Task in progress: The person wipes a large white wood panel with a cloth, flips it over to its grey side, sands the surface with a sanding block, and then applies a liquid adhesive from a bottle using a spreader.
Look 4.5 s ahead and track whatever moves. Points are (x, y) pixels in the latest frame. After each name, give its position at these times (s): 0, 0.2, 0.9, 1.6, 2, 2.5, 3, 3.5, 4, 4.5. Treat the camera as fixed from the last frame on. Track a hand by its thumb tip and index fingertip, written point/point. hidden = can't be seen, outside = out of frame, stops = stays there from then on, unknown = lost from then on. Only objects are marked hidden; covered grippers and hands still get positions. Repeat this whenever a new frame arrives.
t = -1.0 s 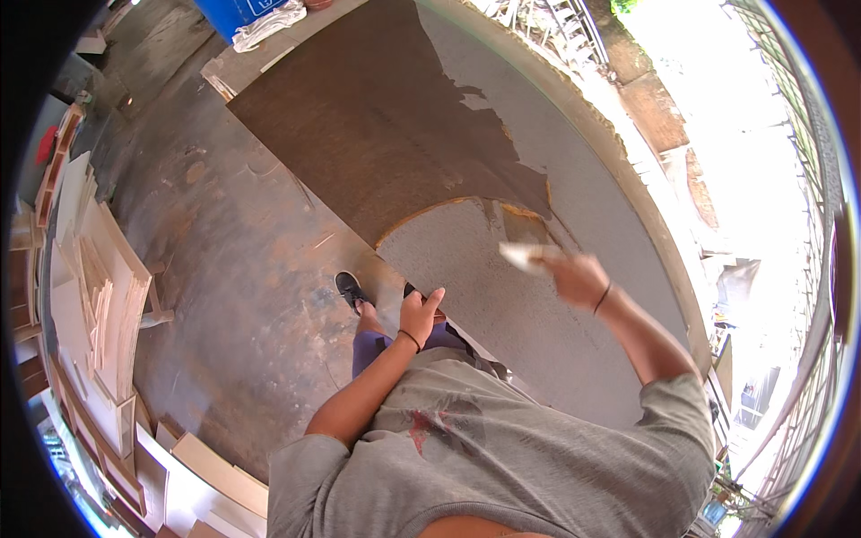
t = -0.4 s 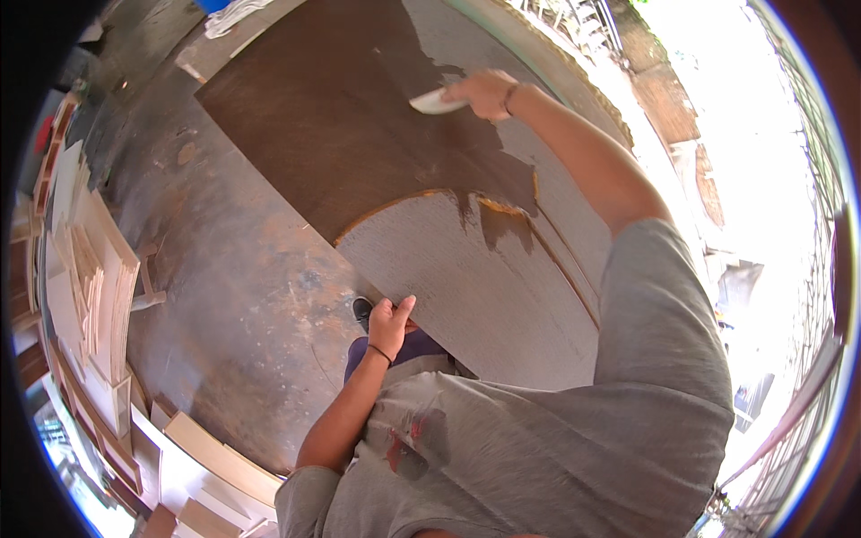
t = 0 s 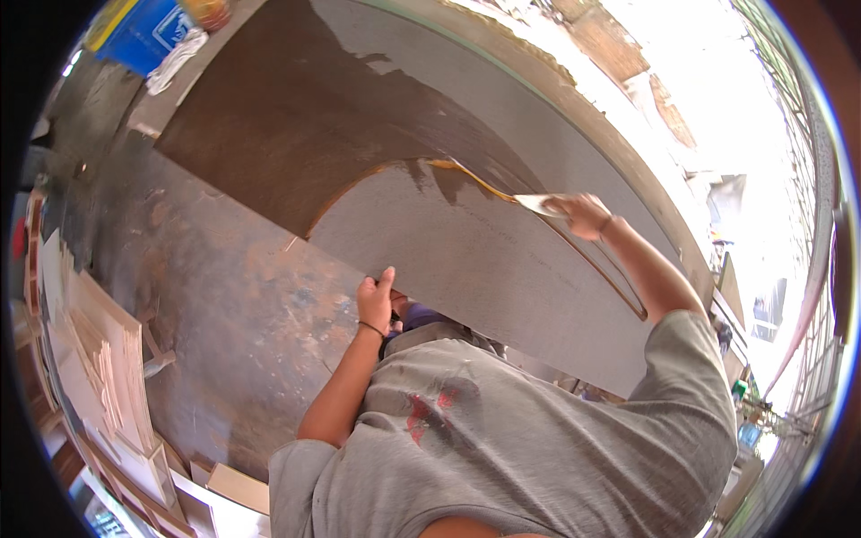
white adhesive spreader: (538, 204) (532, 184) (281, 273) (322, 281) (528, 176) (343, 305) (404, 147) (443, 122) (571, 225) (391, 280)
left hand: (391, 270)/(390, 280) (407, 273)/(404, 285) (423, 277)/(424, 283) (441, 285)/(443, 288) (457, 292)/(455, 301) (456, 296)/(454, 298) (460, 310)/(459, 320) (458, 312)/(457, 326) (474, 315)/(470, 327) (489, 322)/(485, 334)
right hand: (569, 216)/(542, 204) (536, 195)/(531, 185) (339, 270)/(320, 254) (363, 284)/(351, 275) (531, 186)/(526, 176) (388, 305)/(369, 292) (442, 154)/(424, 135) (483, 118)/(453, 118) (597, 244)/(580, 232) (421, 301)/(411, 290)

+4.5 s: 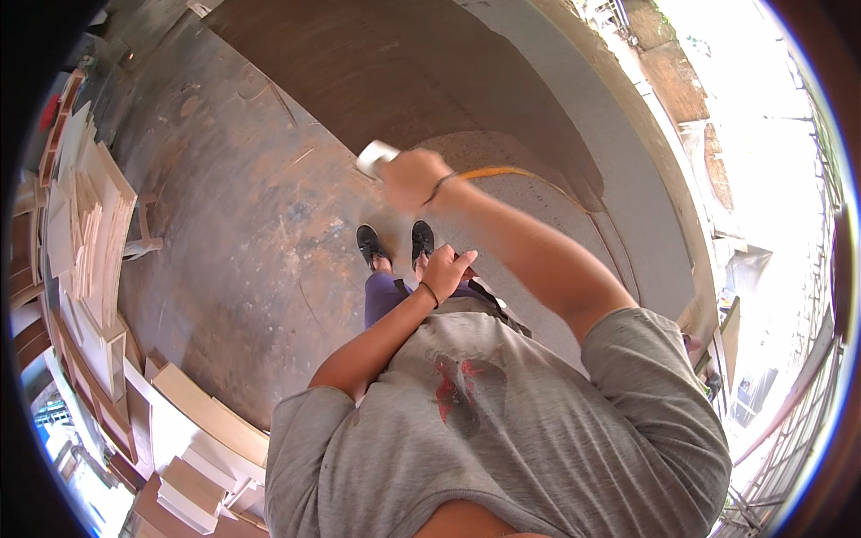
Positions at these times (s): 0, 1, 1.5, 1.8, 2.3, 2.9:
white adhesive spreader: (375, 159) (368, 224) (574, 170) (399, 234) (617, 190) (432, 298)
left hand: (472, 252)/(465, 267) (485, 264)/(481, 271) (510, 280)/(505, 291) (510, 279)/(500, 286) (528, 303)/(520, 309) (525, 305)/(518, 310)
right hand: (399, 188)/(393, 178) (408, 243)/(391, 229) (585, 190)/(579, 175) (449, 251)/(432, 231) (625, 201)/(621, 188) (488, 307)/(463, 289)

